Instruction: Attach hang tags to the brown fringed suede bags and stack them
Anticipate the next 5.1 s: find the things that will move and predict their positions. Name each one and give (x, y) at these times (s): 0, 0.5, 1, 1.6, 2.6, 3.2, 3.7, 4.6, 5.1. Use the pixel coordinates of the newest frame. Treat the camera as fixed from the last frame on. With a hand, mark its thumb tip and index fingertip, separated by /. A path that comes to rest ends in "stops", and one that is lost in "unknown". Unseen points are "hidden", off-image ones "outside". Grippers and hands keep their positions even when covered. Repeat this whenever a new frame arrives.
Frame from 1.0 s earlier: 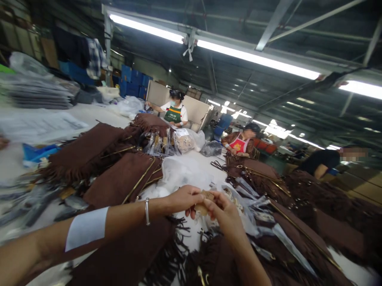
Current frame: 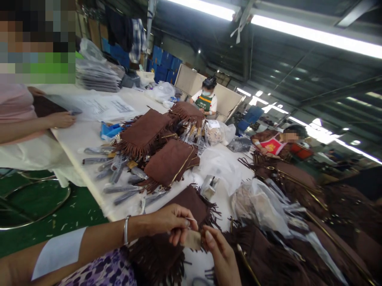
kraft paper hang tag with white string: (193, 239) (175, 232) (165, 244) (154, 258) (138, 254) (144, 230) (139, 229) (133, 229) (133, 226)
left hand: (193, 226)/(196, 231) (177, 235)/(187, 235) (176, 211)/(168, 218) (163, 247)/(160, 253) (133, 250)/(134, 252) (127, 232)/(133, 231) (136, 231)/(133, 237) (128, 234)/(132, 237) (128, 226)/(125, 231)
right hand: (208, 236)/(204, 229) (170, 243)/(175, 222) (167, 250)/(161, 255) (170, 253)/(165, 256) (148, 252)/(147, 261) (150, 228)/(149, 232) (142, 227)/(141, 231) (139, 229)/(137, 233) (138, 228)/(135, 231)

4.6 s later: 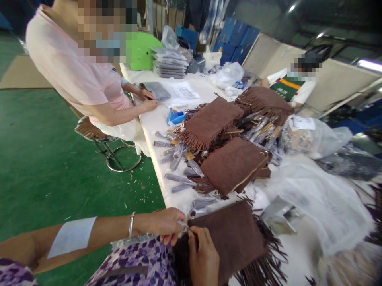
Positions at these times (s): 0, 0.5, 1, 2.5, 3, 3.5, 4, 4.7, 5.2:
kraft paper hang tag with white string: (186, 229) (187, 226) (189, 221) (187, 220) (186, 223) (189, 231) (190, 231) stops
left hand: (182, 232)/(184, 236) (184, 225)/(181, 229) (183, 229)/(184, 228) (182, 222)/(183, 223) (175, 224)/(175, 226) (167, 231)/(166, 234) (170, 232)/(166, 236) (171, 230)/(175, 231) (173, 228)/(174, 230)
right hand: (193, 234)/(190, 234) (191, 231)/(187, 230) (193, 224)/(191, 227) (193, 224)/(189, 222) (191, 227)/(191, 221) (177, 233)/(171, 234) (179, 231)/(174, 235) (176, 232)/(174, 231) (177, 232)/(171, 241)

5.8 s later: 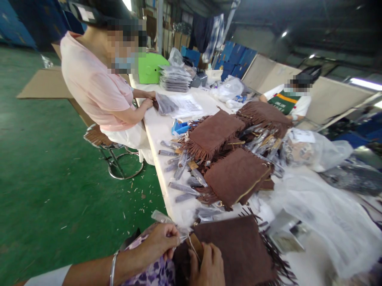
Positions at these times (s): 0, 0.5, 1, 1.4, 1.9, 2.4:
kraft paper hang tag with white string: (196, 245) (201, 234) (199, 231) (200, 232) (208, 235) (190, 231)
left hand: (181, 239)/(178, 242) (187, 231)/(185, 230) (185, 227)/(184, 231) (184, 227)/(183, 230) (177, 233)/(174, 235) (180, 232)/(188, 225)
right hand: (197, 249)/(201, 245) (210, 237)/(209, 234) (207, 234)/(206, 236) (209, 247)/(210, 239) (217, 239)/(216, 246) (196, 238)/(188, 235)

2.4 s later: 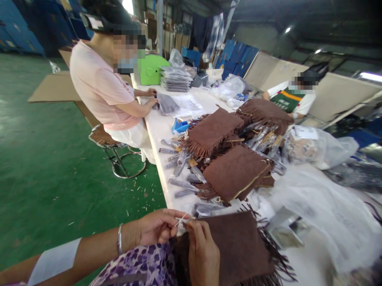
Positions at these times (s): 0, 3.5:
brown fringed suede bag: (226, 248) (228, 119)
left hand: (178, 224)/(187, 218) (225, 131)/(216, 122)
right hand: (193, 230)/(186, 228) (272, 284)/(265, 270)

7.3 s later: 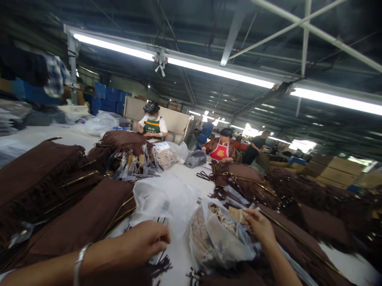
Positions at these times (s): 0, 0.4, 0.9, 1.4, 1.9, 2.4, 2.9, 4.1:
brown fringed suede bag: (113, 274) (113, 274) (113, 274) (113, 274) outside outside stops
kraft paper hang tag with white string: hidden (235, 216) (221, 206) (191, 199) (131, 263) outside outside outside
left hand: (163, 250)/(166, 251) (234, 222)/(233, 209) (222, 202)/(220, 201) (189, 199)/(188, 195) outside outside outside unknown

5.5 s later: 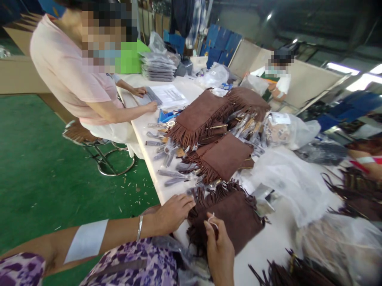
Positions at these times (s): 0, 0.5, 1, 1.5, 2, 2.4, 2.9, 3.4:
brown fringed suede bag: (227, 218) (224, 240) (217, 252) (251, 214) (234, 232) (230, 224) stops
kraft paper hang tag with white string: (213, 226) (224, 260) outside outside (229, 282) (213, 249) (204, 245) (207, 250)
left hand: (187, 214)/(196, 205) (212, 219)/(214, 205) (229, 241)/(231, 236) (257, 206)/(256, 203) (238, 219)/(244, 210) (217, 249)/(217, 248) (205, 243)/(200, 244) unknown

